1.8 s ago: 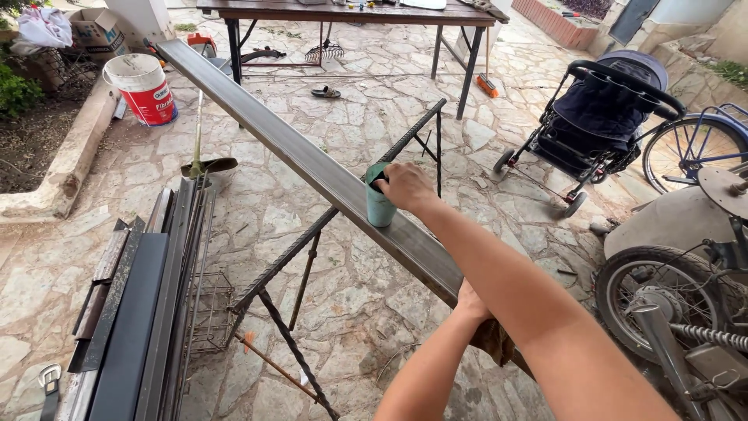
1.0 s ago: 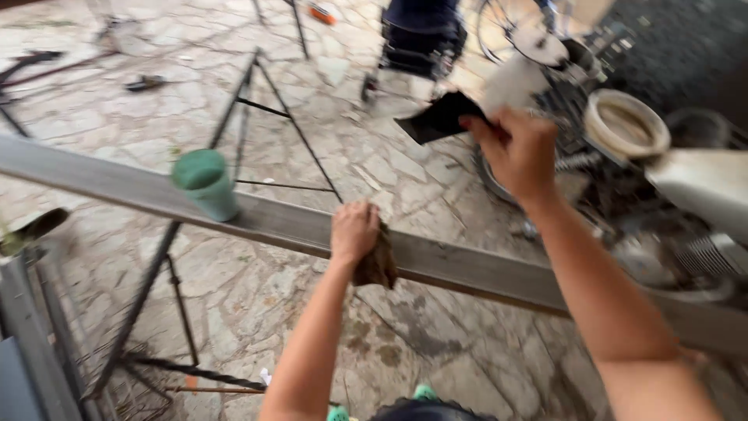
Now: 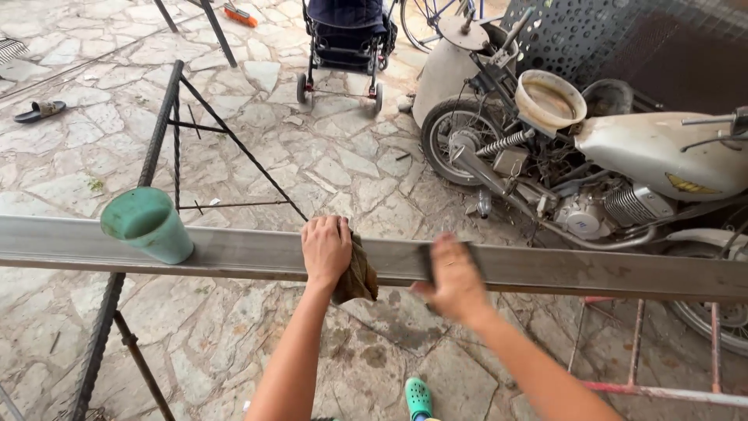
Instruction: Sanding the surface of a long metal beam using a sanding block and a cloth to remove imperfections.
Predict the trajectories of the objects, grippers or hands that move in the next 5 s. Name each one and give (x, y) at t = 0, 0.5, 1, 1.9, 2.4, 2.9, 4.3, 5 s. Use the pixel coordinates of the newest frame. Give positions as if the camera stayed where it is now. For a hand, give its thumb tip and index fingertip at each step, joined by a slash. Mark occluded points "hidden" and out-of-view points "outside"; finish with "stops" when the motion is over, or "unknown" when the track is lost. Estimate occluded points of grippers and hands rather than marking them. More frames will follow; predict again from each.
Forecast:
black sandpaper sheet: (448, 265) (419, 250) (419, 271) (401, 250) (431, 275) (464, 250) (418, 252) (417, 268)
right hand: (406, 292)/(434, 241) (385, 280)/(406, 229) (383, 316)/(398, 248) (365, 267)/(383, 220) (396, 301)/(409, 247) (426, 272)/(444, 227) (385, 274)/(398, 223) (386, 294)/(390, 239)

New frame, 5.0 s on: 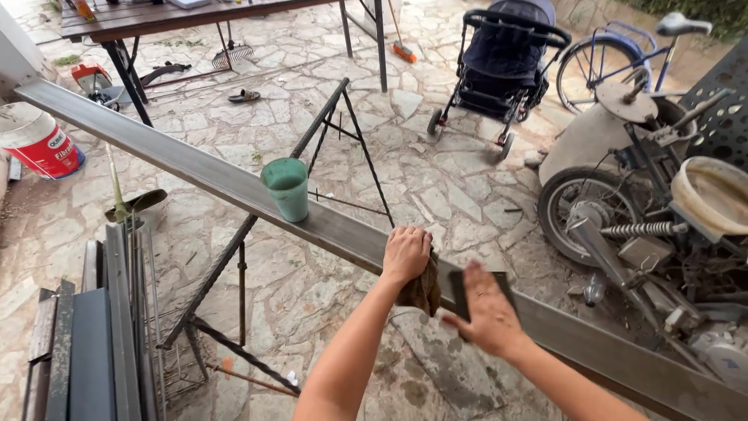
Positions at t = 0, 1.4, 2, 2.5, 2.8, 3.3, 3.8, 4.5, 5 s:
black sandpaper sheet: (482, 303) (502, 304) (501, 326) (527, 311) (515, 319) (516, 318) (512, 336) (552, 325) (597, 366)
left hand: (430, 235)/(424, 239) (427, 238)/(424, 240) (426, 239)/(423, 241) (429, 239)/(424, 240) (428, 240)/(422, 240) (569, 324)/(541, 278) (577, 356)/(525, 290) (628, 340)/(564, 279) (673, 407)/(613, 325)
right hand: (443, 314)/(464, 267) (460, 331)/(489, 276) (448, 345)/(493, 292) (472, 320)/(519, 276) (464, 340)/(506, 286) (724, 364)/outside outside outside outside

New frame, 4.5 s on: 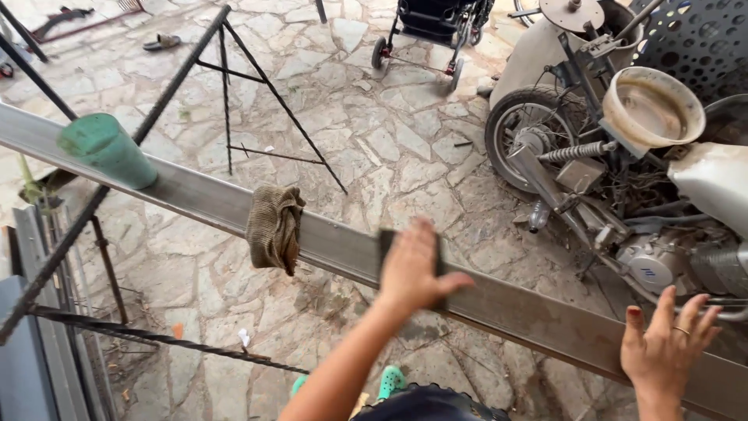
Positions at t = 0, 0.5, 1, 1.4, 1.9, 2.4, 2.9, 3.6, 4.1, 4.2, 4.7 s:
black sandpaper sheet: (411, 269) (434, 309) (387, 286) (417, 296) (385, 271) (385, 268) (457, 310) (378, 250) (402, 272) (455, 336) (435, 303)
left hand: (478, 277)/(430, 218) (494, 343)/(458, 264) (445, 294)/(404, 238) (474, 310)/(438, 246) (444, 273)/(392, 227) (436, 268)/(394, 223) (503, 341)/(486, 278) (437, 270)/(391, 216) (459, 315)/(424, 241) (498, 403)/(484, 304) (502, 350)/(458, 272)
right hand: (633, 309)/(671, 288) (636, 309)/(662, 288) (636, 303)/(663, 284) (635, 301)/(664, 282) (640, 298)/(667, 282) (646, 312)/(664, 291) (646, 308)/(668, 284) (645, 291)/(677, 288) (652, 297)/(676, 289) (658, 297)/(679, 288) (660, 309)/(676, 293)

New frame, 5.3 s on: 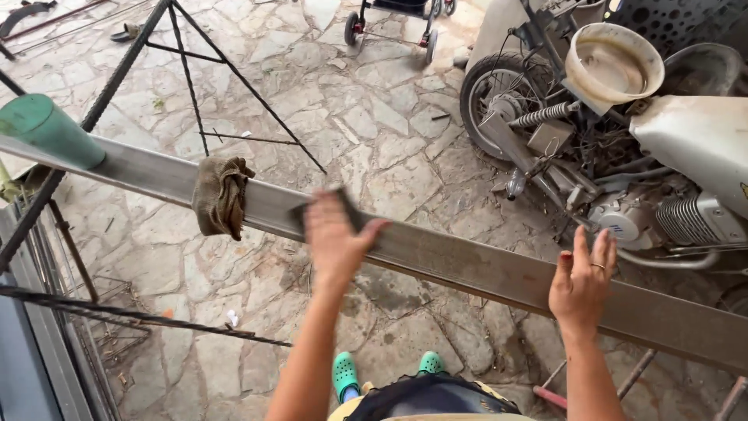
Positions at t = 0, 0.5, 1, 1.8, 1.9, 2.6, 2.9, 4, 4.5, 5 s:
black sandpaper sheet: (328, 216) (331, 236) (403, 278) (398, 271) (317, 233) (401, 261) (425, 268) (472, 276) (450, 274) (331, 236)
left hand: (387, 219)/(326, 189) (399, 248)/(335, 209) (453, 332)/(423, 251) (461, 318)/(423, 242) (377, 243)/(320, 207) (449, 293)/(402, 223) (491, 312)/(443, 235) (542, 328)/(492, 244) (520, 335)/(469, 257) (398, 227)/(329, 202)
right hand: (566, 256)/(582, 226) (561, 260)/(575, 223) (558, 260)/(577, 225) (556, 260)/(575, 227) (556, 260)/(577, 225) (560, 264)/(577, 228) (558, 262)/(575, 225) (562, 270)/(575, 229) (565, 269)/(570, 228) (564, 276)/(564, 230)

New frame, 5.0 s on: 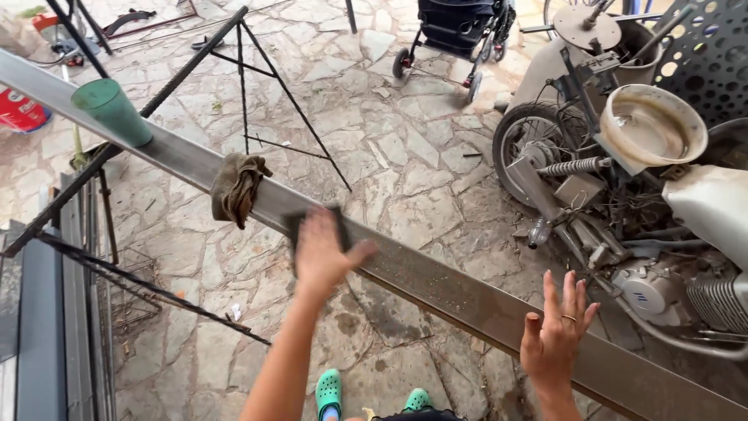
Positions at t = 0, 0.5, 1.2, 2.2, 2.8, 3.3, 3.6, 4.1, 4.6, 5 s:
black sandpaper sheet: (317, 239) (355, 253) (358, 250) (312, 246) (410, 294) (305, 241) (425, 299) (329, 260) (342, 268) (390, 281)
left hand: (379, 240)/(324, 208) (370, 296)/(378, 241) (412, 279)/(375, 222) (375, 264)/(326, 218) (455, 359)/(434, 277) (364, 245)/(310, 213) (487, 366)/(450, 279) (389, 268)/(334, 229) (397, 267)/(347, 236) (427, 272)/(392, 233)
right hand: (533, 318)/(547, 274) (528, 329)/(542, 279) (526, 320)/(540, 272) (527, 332)/(540, 279) (525, 334)/(540, 282) (524, 331)/(539, 281) (525, 335)/(537, 281) (538, 334)/(543, 281) (543, 329)/(548, 277) (528, 318)/(549, 276)

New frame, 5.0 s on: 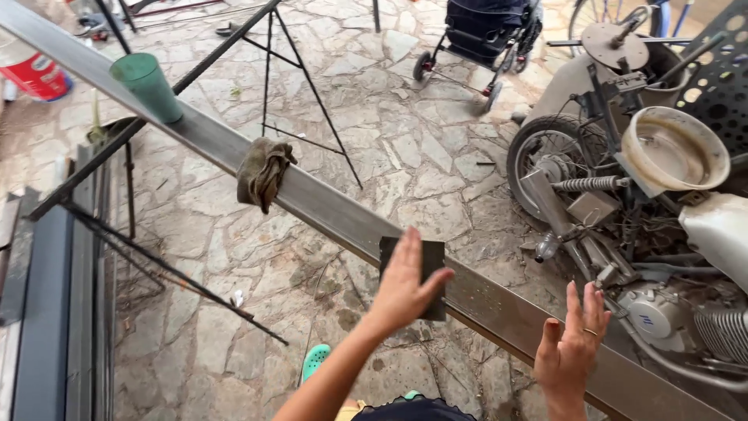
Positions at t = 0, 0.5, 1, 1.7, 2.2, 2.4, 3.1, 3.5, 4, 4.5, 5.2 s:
black sandpaper sheet: (413, 275) (397, 253) (346, 225) (307, 196) (370, 238) (416, 228) (453, 262) (445, 259) (467, 263) (415, 254) (434, 233)
left hand: (452, 269)/(417, 228) (268, 156)/(252, 132) (295, 146)/(290, 143) (289, 140)/(288, 154) (287, 140)/(287, 154) (289, 144)/(289, 155) (282, 141)/(287, 142) (282, 141)/(288, 138) (281, 141)/(286, 142) (278, 139)/(282, 143) (277, 144)/(283, 149)
right hand: (552, 323)/(573, 285) (355, 253)/(399, 221) (291, 238)/(345, 200) (253, 211)/(304, 170) (324, 235)/(380, 214) (382, 212)/(432, 203) (413, 237)/(477, 239) (407, 235)/(469, 234) (422, 233)/(482, 233) (382, 257)/(426, 211) (378, 223)/(441, 213)

